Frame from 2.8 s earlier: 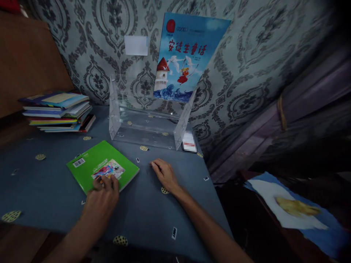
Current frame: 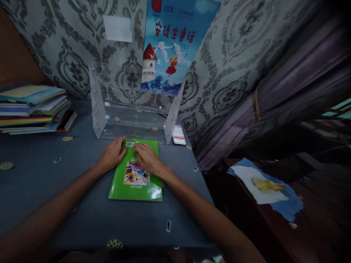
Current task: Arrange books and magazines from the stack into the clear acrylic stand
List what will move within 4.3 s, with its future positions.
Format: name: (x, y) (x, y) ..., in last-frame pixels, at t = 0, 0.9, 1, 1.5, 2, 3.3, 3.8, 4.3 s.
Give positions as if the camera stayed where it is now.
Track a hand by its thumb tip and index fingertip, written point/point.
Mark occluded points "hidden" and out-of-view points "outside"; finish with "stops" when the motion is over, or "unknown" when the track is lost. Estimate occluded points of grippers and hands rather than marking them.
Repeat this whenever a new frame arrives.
left hand: (126, 148)/(128, 139) (123, 147)/(127, 141) (123, 147)/(127, 142) (146, 152)/(153, 149) (152, 163)/(159, 160) (141, 195)/(160, 203) (114, 198)/(132, 201) (103, 198)/(119, 199)
right hand: (138, 155)/(132, 155) (154, 150)/(149, 148) (157, 150)/(152, 148) (160, 150)/(153, 143) (158, 151)/(152, 144) (155, 152)/(151, 144) (155, 152)/(151, 145) (140, 162)/(134, 156)

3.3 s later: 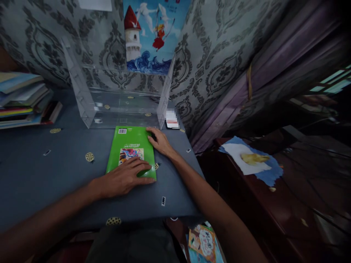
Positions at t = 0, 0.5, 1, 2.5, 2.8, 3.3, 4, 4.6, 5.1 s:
green illustrated paperback book: (132, 152) (132, 153) (131, 153) (132, 153) (132, 153) (128, 158) (125, 162) (125, 158) (125, 158)
left hand: (136, 178)/(155, 182) (110, 183)/(128, 183) (99, 184)/(115, 183) (135, 180)/(144, 172) (128, 179)/(140, 175) (120, 186)/(132, 181) (122, 186)/(120, 164) (120, 180)/(120, 159) (119, 178)/(127, 163)
right hand: (148, 137)/(144, 130) (148, 137)/(144, 131) (133, 147)/(126, 142) (137, 135)/(137, 129) (139, 138)/(139, 130) (137, 141)/(144, 134) (152, 165)/(154, 163) (127, 155)/(127, 143) (141, 150)/(142, 141)

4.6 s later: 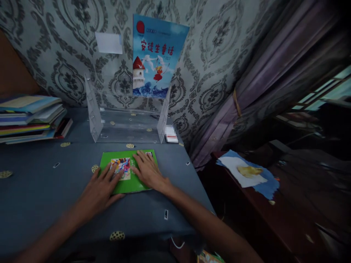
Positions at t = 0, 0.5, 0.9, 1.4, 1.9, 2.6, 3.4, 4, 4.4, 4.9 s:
green illustrated paperback book: (128, 170) (129, 170) (127, 170) (128, 170) (128, 170) (128, 171) (127, 169) (126, 178) (125, 171) (127, 168)
left hand: (123, 192)/(124, 171) (122, 190)/(131, 176) (115, 190)/(136, 184) (96, 197)/(119, 190) (106, 198)/(118, 186) (109, 193)/(120, 179) (104, 182)/(112, 179) (105, 157)/(106, 150) (104, 188)/(116, 178) (102, 224)/(123, 207)
right hand: (130, 167)/(131, 156) (144, 163)/(144, 154) (141, 185)/(138, 172) (148, 191)/(142, 177) (152, 193)/(144, 179) (143, 196)/(142, 175) (151, 179)/(144, 172) (151, 160)/(150, 155) (146, 141)/(149, 144) (146, 138)/(148, 141)

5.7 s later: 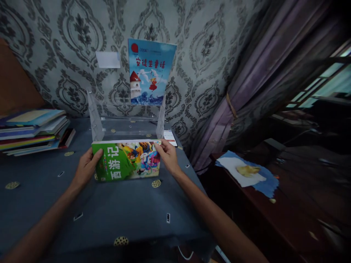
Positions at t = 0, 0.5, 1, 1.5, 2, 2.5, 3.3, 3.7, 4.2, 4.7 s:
green illustrated paperback book: (127, 160) (132, 179) (132, 179) (132, 180) (130, 182) (130, 182) (131, 182) (132, 182) (130, 187) (129, 188)
left hand: (104, 150)/(105, 151) (108, 163)/(104, 170) (133, 179)/(137, 173) (116, 166)/(116, 160) (116, 166)/(117, 161) (116, 166)/(116, 162) (116, 172)/(119, 166) (110, 196)/(121, 187) (118, 172)/(121, 167) (119, 172)/(123, 165)
right hand: (154, 144)/(153, 146) (152, 155)/(156, 163) (136, 172)/(126, 166) (148, 165)/(145, 159) (148, 165)/(146, 158) (149, 165)/(144, 158) (148, 165)/(145, 159) (153, 173)/(151, 166) (143, 179)/(142, 182) (139, 162)/(133, 157)

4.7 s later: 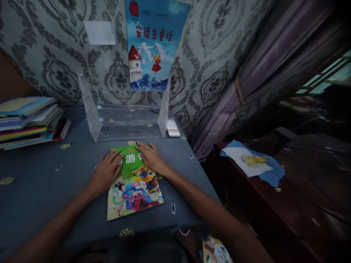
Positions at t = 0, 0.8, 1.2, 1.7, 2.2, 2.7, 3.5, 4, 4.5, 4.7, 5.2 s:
green illustrated paperback book: (132, 180) (133, 173) (132, 174) (129, 177) (130, 176) (130, 176) (131, 177) (131, 176) (133, 176) (132, 175) (126, 175)
left hand: (121, 164)/(124, 157) (151, 207)/(162, 201) (150, 210)/(162, 201) (134, 203)/(143, 193) (133, 198)/(141, 188) (120, 176)/(122, 163) (120, 166)/(120, 163) (119, 165)/(120, 162) unknown
right hand: (141, 154)/(134, 148) (142, 153)/(134, 148) (141, 154)/(134, 149) (142, 155)/(140, 151) (120, 156)/(119, 146) (140, 163)/(140, 151) (134, 195)/(136, 171) (137, 189)/(138, 167) (148, 170)/(149, 156) (150, 162)/(151, 150) (156, 154)/(153, 145)

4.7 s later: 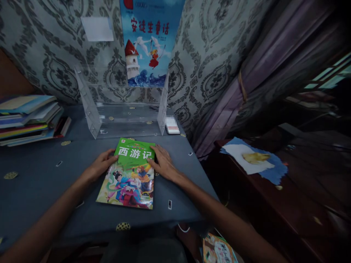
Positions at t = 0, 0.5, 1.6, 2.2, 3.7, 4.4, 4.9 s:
green illustrated paperback book: (129, 172) (124, 171) (121, 172) (122, 171) (122, 169) stops
left hand: (121, 156)/(120, 152) (120, 151)/(120, 149) (134, 148)/(138, 141) (140, 150)/(142, 143) (150, 161)/(155, 153) (147, 165)/(153, 157) (145, 165)/(148, 155)
right hand: (148, 159)/(149, 147) (154, 151)/(152, 142) (154, 151)/(149, 148) (148, 150)/(141, 148) (159, 149)/(153, 147) (157, 152)/(152, 151) (152, 152)/(144, 147)

